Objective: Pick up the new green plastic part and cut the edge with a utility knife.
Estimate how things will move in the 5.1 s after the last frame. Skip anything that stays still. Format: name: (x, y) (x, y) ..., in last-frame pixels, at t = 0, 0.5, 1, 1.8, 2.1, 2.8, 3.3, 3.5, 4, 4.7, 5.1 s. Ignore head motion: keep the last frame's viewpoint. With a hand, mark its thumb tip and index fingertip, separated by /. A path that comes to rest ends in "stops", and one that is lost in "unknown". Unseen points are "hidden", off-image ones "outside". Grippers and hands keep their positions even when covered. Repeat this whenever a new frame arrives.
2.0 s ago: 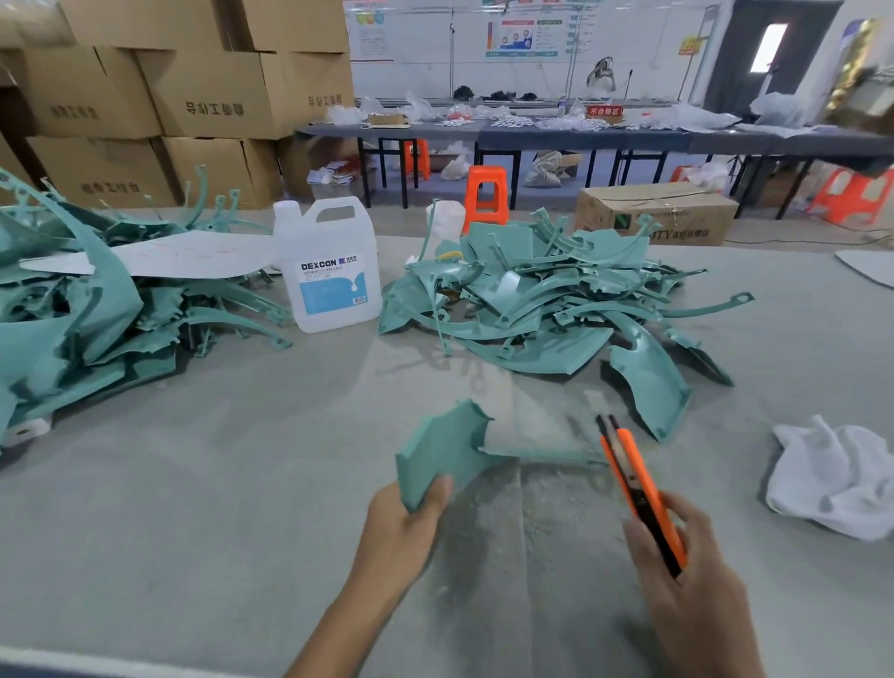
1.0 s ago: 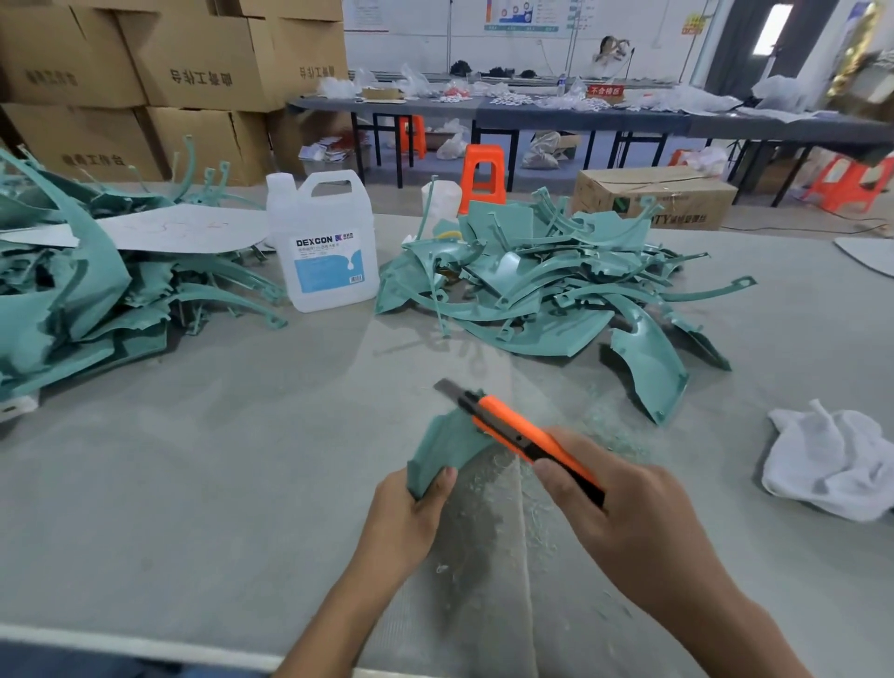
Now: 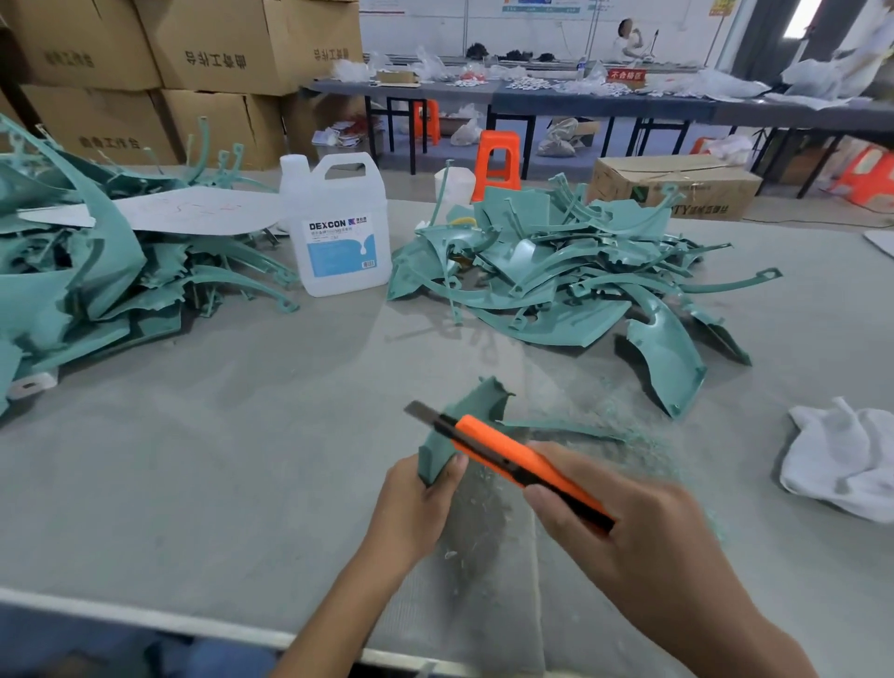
green plastic part: (468, 408) (467, 428) (460, 416) (468, 439) (488, 472) (495, 512) (495, 514) (501, 500) (544, 489) (541, 504) (531, 507)
orange utility knife: (510, 463) (565, 415) (580, 432) (527, 457) (561, 455) (514, 484) (515, 486) (530, 480) (539, 499) (543, 494) (571, 485)
left hand: (461, 453)/(446, 477) (459, 456)/(436, 492) (475, 426)/(468, 405) (470, 475)/(486, 458) (440, 455)/(477, 455) (507, 587)/(497, 539) (508, 587)/(498, 540) (543, 565)/(521, 513) (503, 535)/(495, 501) (504, 542)/(498, 505) (479, 477)/(472, 453)
right hand: (538, 498)/(526, 441) (578, 444)/(564, 424) (587, 464)/(585, 450) (530, 495)/(515, 475) (558, 496)/(551, 470) (519, 508)/(516, 471) (521, 507)/(514, 482) (535, 511)/(533, 479) (551, 520)/(542, 490) (556, 517)/(550, 487) (584, 514)/(571, 495)

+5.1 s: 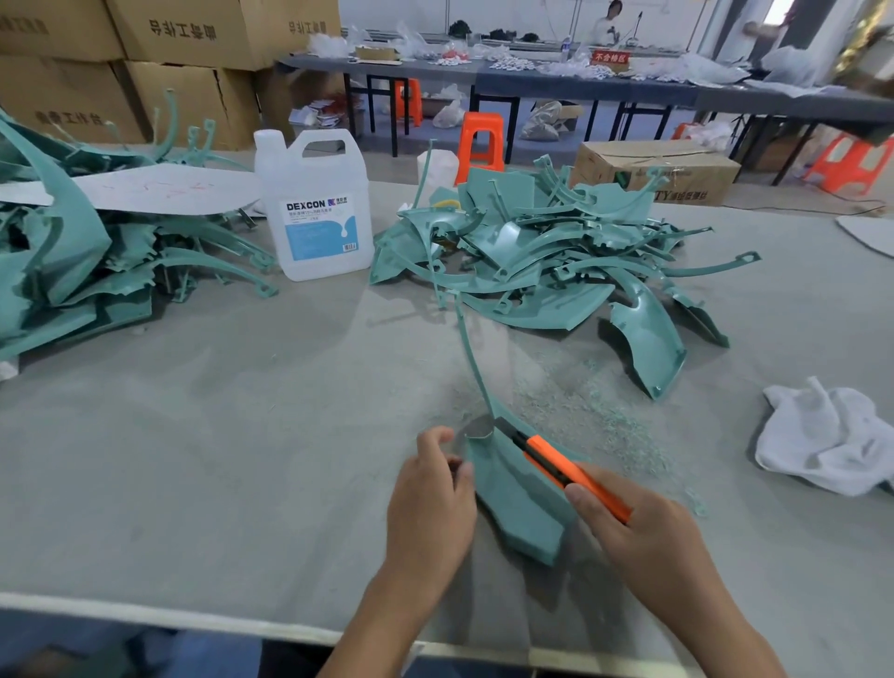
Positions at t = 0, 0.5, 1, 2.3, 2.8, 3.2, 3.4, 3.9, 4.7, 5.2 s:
green plastic part: (517, 489) (490, 508) (488, 509) (459, 509) (455, 510) (456, 511) (454, 507) (408, 493) (352, 403) (350, 405)
orange utility knife: (556, 467) (547, 477) (538, 482) (593, 430) (529, 480) (568, 457) (609, 436) (643, 435) (550, 460) (573, 452)
left hand: (465, 460)/(457, 437) (449, 450)/(445, 435) (449, 451)/(444, 436) (434, 440)/(427, 446) (430, 443)/(426, 448) (432, 438)/(427, 444) (432, 438)/(428, 439) (557, 400)/(557, 397) (437, 499)/(449, 459) (457, 442)/(462, 420)
right hand: (569, 494)/(557, 476) (552, 508)/(543, 470) (547, 514)/(536, 470) (602, 454)/(597, 419) (549, 502)/(533, 454) (578, 481)/(565, 445) (625, 465)/(629, 427) (657, 464)/(645, 451) (563, 500)/(564, 458) (579, 487)/(582, 451)

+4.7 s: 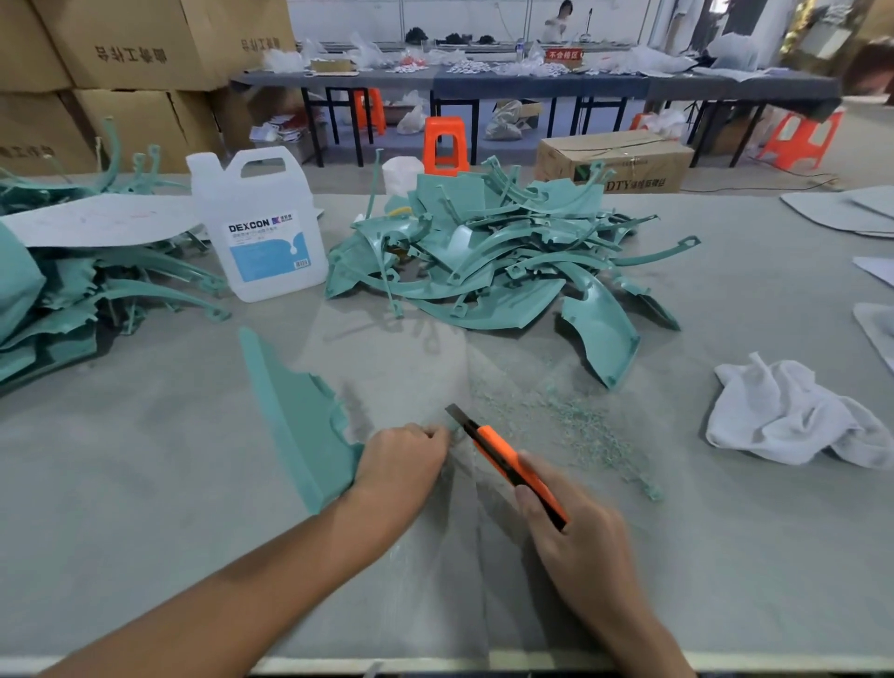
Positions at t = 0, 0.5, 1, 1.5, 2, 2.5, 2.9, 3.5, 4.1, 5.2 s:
green plastic part: (304, 424) (304, 425) (299, 431) (268, 455) (264, 459) (297, 464) (362, 477) (348, 407) (402, 437) (356, 419)
orange utility knife: (506, 461) (528, 451) (516, 455) (526, 456) (530, 457) (545, 447) (552, 445) (552, 446) (554, 435) (413, 370)
left hand: (399, 512)/(408, 470) (416, 452)/(421, 429) (413, 440)/(424, 420) (407, 453)/(428, 429) (408, 453)/(430, 430) (440, 400)/(440, 410) (421, 439)/(399, 404) (333, 443)/(341, 402) (410, 452)/(404, 443) (367, 430)/(367, 421)
right hand: (520, 499)/(519, 458) (536, 485)/(537, 449) (531, 484)/(530, 450) (538, 481)/(535, 451) (544, 481)/(539, 453) (558, 471)/(554, 447) (564, 471)/(561, 448) (565, 472)/(566, 447) (560, 474)/(567, 450) (437, 383)/(422, 357)

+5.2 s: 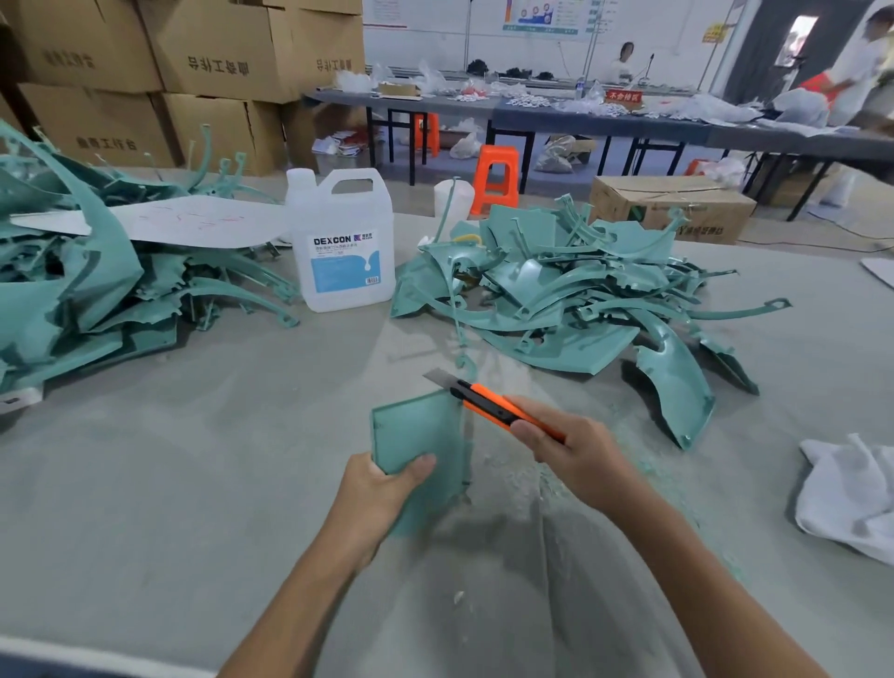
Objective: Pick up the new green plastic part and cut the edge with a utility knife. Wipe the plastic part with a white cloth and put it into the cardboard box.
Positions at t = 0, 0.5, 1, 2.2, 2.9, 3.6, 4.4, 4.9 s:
green plastic part: (423, 447) (421, 447) (417, 445) (430, 448) (511, 430) (500, 448) (505, 442) (507, 441)
orange utility knife: (492, 407) (504, 371) (515, 380) (588, 405) (618, 464) (553, 497) (566, 455) (576, 447)
left hand: (434, 461)/(434, 451) (430, 462)/(430, 447) (426, 456)/(428, 443) (419, 515)/(428, 465) (515, 399)/(501, 383) (495, 432)/(472, 445) (488, 461)/(482, 457) (489, 463)/(481, 460)
right hand: (515, 424)/(503, 395) (514, 376)/(508, 369) (529, 389)/(518, 379) (598, 424)/(588, 403) (624, 488)/(629, 452) (564, 525)/(555, 482) (573, 498)/(570, 453) (579, 472)/(567, 442)

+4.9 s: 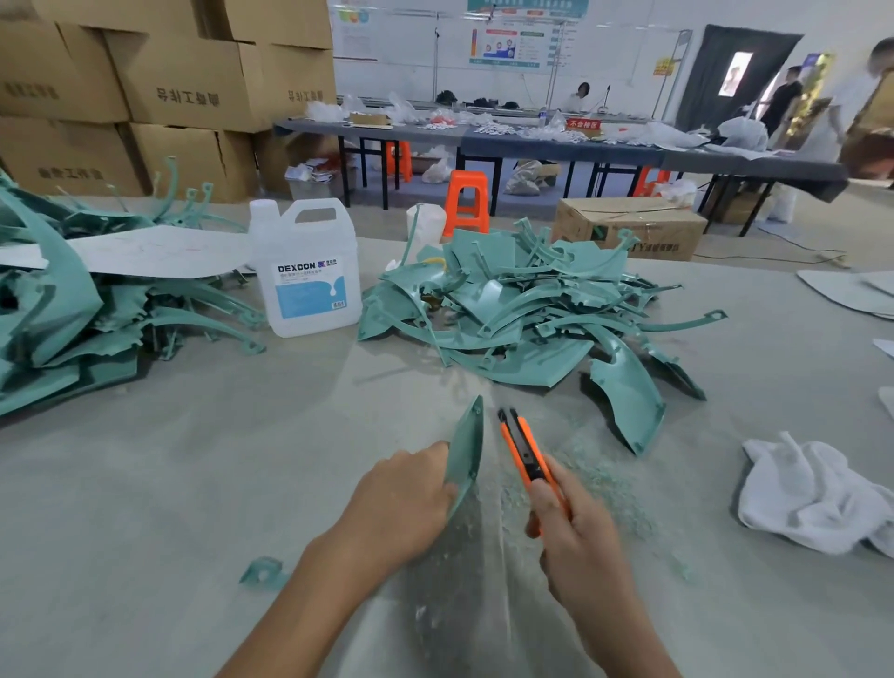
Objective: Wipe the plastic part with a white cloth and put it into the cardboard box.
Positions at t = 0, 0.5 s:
orange utility knife: (528, 456) (563, 486)
right hand: (532, 480)/(519, 452) (571, 510)/(577, 506)

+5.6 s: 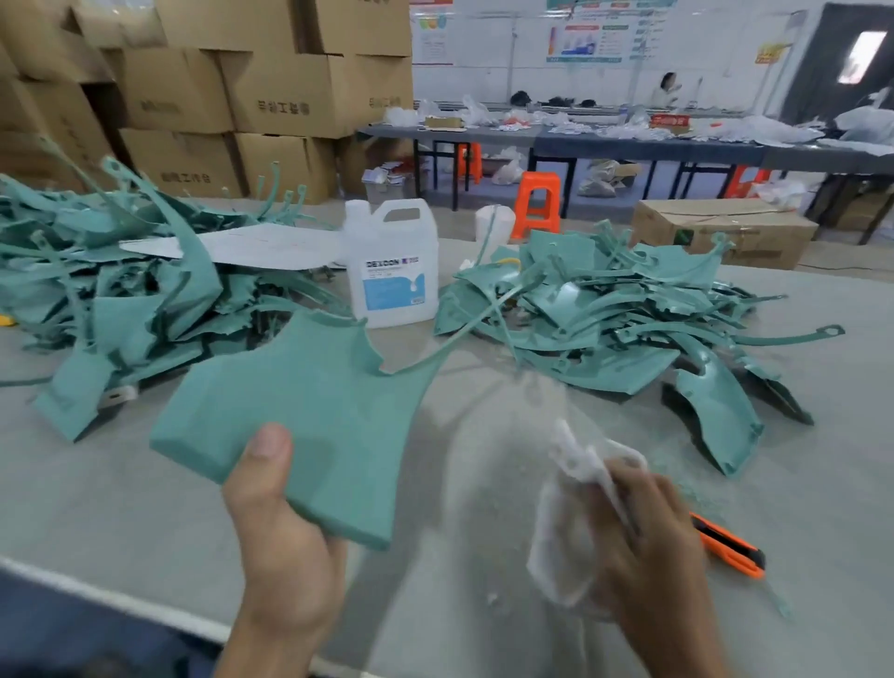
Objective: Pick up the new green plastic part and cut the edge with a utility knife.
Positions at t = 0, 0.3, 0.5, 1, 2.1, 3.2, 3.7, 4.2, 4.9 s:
orange utility knife: (724, 545) hidden hidden hidden (694, 524) (729, 515) (627, 511) (548, 494) (603, 447)
green plastic part: (617, 370) hidden hidden hidden (623, 360) (511, 455) (489, 464) (480, 474) (488, 469)

